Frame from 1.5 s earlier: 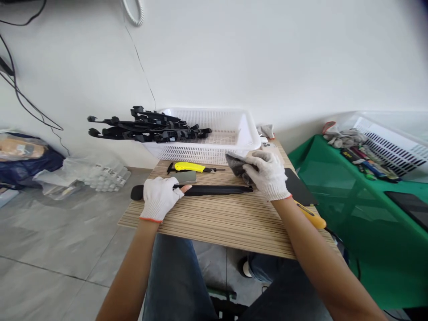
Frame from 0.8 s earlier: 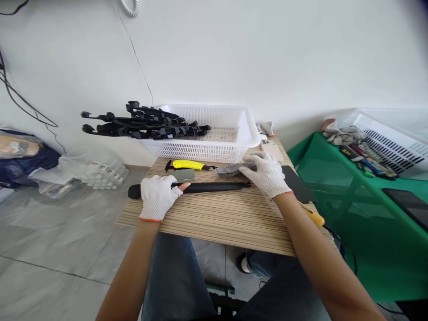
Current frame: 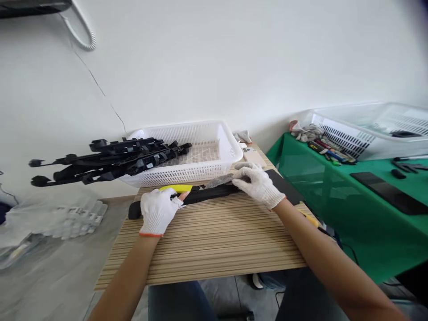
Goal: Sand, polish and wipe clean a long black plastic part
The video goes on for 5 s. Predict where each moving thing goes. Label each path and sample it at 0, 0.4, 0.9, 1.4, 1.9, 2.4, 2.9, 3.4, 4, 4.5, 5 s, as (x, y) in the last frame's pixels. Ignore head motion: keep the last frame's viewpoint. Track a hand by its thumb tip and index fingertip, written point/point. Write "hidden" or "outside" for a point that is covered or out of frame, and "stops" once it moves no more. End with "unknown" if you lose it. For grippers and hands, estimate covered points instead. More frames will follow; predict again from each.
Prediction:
long black plastic part: (189, 198) (191, 196) (188, 191) (187, 190) (186, 191) (189, 192) (189, 190) (189, 190) (190, 191) (192, 188) (190, 192)
grey cloth: (226, 179) (237, 173) (241, 180) (237, 177) (237, 176) (237, 178) (241, 178) (239, 178) (241, 178) (238, 177) (236, 183)
left hand: (185, 190)/(172, 194) (182, 190)/(170, 193) (180, 187)/(166, 192) (178, 186)/(165, 192) (180, 187)/(166, 195) (182, 187)/(171, 192) (179, 186)/(168, 191) (179, 186)/(167, 193) (179, 187)/(168, 191) (180, 193)/(173, 190) (176, 198)/(173, 196)
right hand: (234, 180)/(235, 182) (250, 162)/(250, 164) (243, 169)/(241, 168) (243, 169)/(237, 164) (240, 171)/(242, 166) (236, 173)/(239, 169) (241, 171)/(239, 167) (241, 170)/(239, 170) (243, 166)/(246, 172) (242, 166)/(240, 168) (239, 170)/(238, 175)

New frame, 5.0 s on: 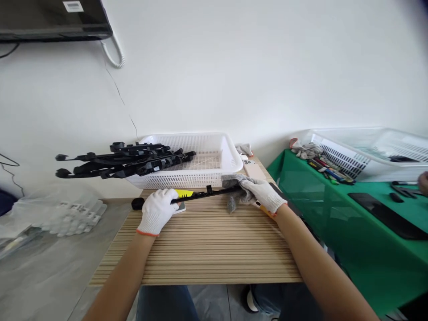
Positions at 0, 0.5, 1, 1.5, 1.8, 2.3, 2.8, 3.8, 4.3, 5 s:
long black plastic part: (191, 197) (191, 196) (190, 195) (188, 196) (186, 198) (185, 199) (185, 199) (184, 199) (184, 199) (183, 204)
left hand: (177, 201)/(175, 200) (175, 201)/(172, 200) (175, 201)/(172, 199) (172, 201)/(170, 200) (173, 202)/(169, 202) (179, 199)/(168, 202) (178, 200)/(167, 202) (179, 197)/(165, 203) (180, 198)/(167, 201) (183, 200)/(168, 206)
right hand: (239, 180)/(238, 185) (240, 179)/(235, 179) (252, 167)/(235, 178) (237, 185)/(239, 183) (238, 185)/(236, 186) (233, 195)/(234, 190) (231, 197)/(230, 192) (231, 191)/(235, 187) (232, 192)/(233, 183) (277, 173)/(261, 166)

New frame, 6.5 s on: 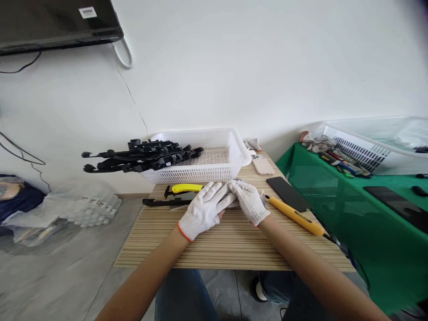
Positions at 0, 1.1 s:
long black plastic part: (187, 202) (187, 213)
left hand: (224, 209)/(236, 193) (233, 223)/(253, 213)

